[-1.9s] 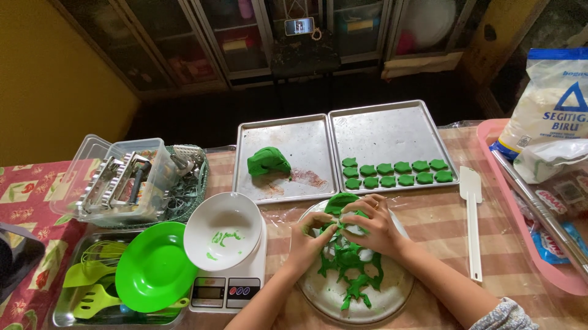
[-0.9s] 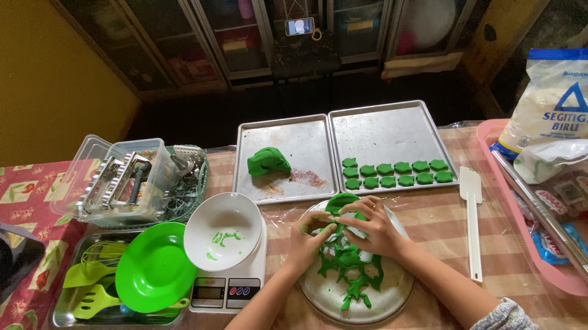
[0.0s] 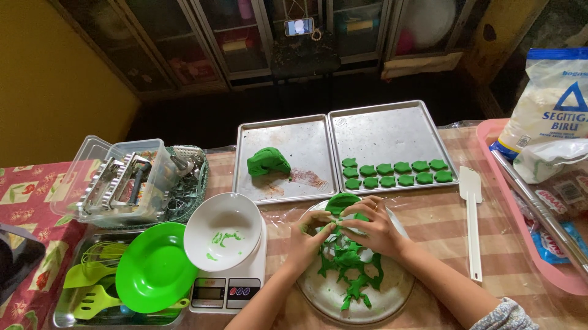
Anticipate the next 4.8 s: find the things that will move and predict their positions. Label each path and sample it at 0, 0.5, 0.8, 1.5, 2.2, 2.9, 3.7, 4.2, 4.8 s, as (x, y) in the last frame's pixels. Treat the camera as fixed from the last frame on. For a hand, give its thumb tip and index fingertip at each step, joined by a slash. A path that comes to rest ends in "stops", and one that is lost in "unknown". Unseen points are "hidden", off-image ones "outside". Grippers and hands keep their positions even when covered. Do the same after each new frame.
left hand: (335, 225)/(328, 212) (334, 224)/(328, 212) (341, 235)/(338, 226) (337, 227)/(337, 223) (336, 227)/(335, 217) (334, 225)/(335, 218) (338, 228)/(338, 223) (341, 236)/(341, 220) (338, 231)/(332, 217)
right hand: (341, 228)/(339, 225) (341, 228)/(344, 226) (338, 239)/(340, 229) (344, 226)/(344, 222) (344, 227)/(344, 221) (346, 224)/(344, 218) (347, 224)/(347, 221) (344, 232)/(343, 228) (339, 234)/(336, 221)

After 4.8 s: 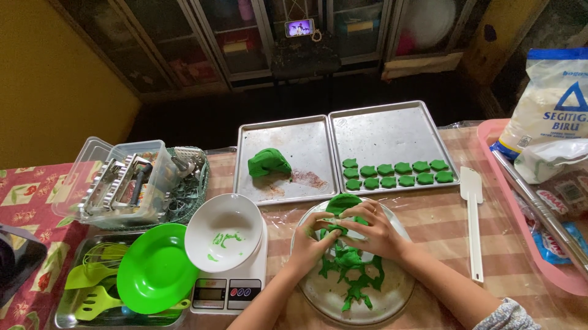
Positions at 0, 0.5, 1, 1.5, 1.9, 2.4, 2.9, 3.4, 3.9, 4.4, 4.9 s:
right hand: (340, 235)/(337, 222) (339, 237)/(338, 225) (341, 231)/(341, 221) (344, 228)/(340, 221) (346, 228)/(341, 223) (345, 230)/(339, 220) (338, 237)/(338, 222) (340, 237)/(341, 224) (341, 232)/(340, 220) (342, 227)/(347, 224) (343, 229)/(348, 226)

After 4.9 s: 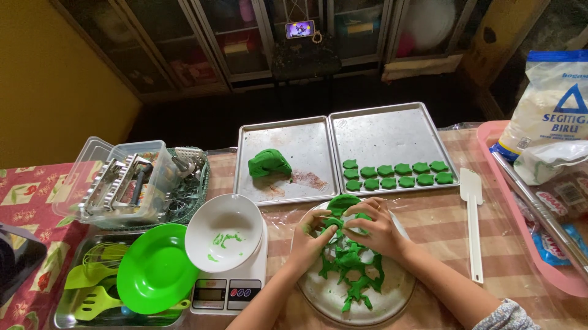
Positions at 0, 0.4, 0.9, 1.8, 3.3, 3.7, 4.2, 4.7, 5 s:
left hand: (335, 227)/(331, 215) (335, 227)/(332, 216) (336, 227)/(332, 217) (335, 227)/(332, 219) (339, 233)/(334, 221) (338, 233)/(334, 222) stops

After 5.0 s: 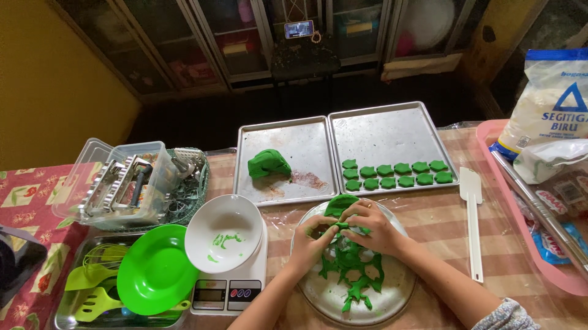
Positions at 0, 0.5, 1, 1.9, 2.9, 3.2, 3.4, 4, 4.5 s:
small green dough cutout: (341, 225) (341, 225) (344, 227) (361, 223) (346, 211) (367, 167) (368, 159) stops
left hand: (337, 227)/(338, 223) (336, 227)/(336, 223) (339, 230)/(340, 224) (338, 230)/(336, 222) (329, 223)/(331, 219) stops
right hand: (342, 232)/(346, 228) (343, 229)/(346, 227) (343, 229)/(344, 227) (343, 225)/(342, 216) (352, 214)/(350, 207) (371, 170)/(371, 163) (372, 156)/(372, 153) (368, 156)/(367, 157) (369, 155)/(367, 154)

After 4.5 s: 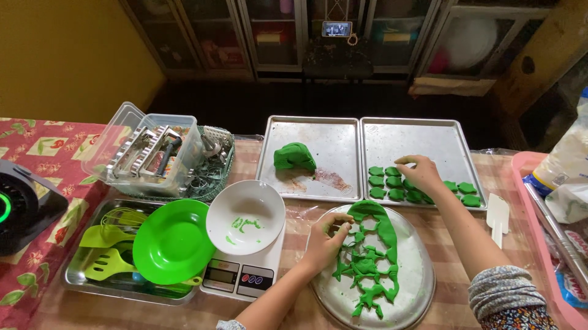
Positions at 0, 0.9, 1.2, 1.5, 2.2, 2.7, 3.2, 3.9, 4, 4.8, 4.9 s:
right hand: (398, 165)/(395, 163) (361, 258)/(359, 241) (374, 242)/(382, 233) (382, 236)/(399, 232) (399, 226)/(404, 222) (402, 235)/(397, 226) (402, 235)/(396, 227) (403, 232)/(397, 224) (400, 230)/(396, 223) (385, 235)/(386, 223) (385, 234)/(387, 224)

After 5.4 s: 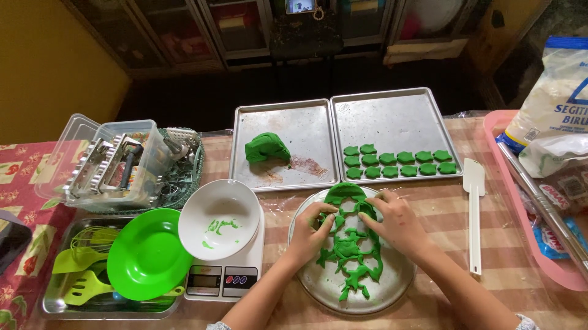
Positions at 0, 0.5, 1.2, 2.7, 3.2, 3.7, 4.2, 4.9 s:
left hand: (333, 215)/(338, 210) (333, 215)/(338, 210) (359, 244)/(362, 216) (361, 247)/(368, 221) (364, 247)/(362, 213) (361, 245)/(359, 214) stops
right hand: (363, 215)/(367, 203) (363, 215)/(366, 203) (377, 206)/(372, 199) (372, 213)/(369, 208) (366, 209)/(365, 200) (361, 214)/(362, 202) stops

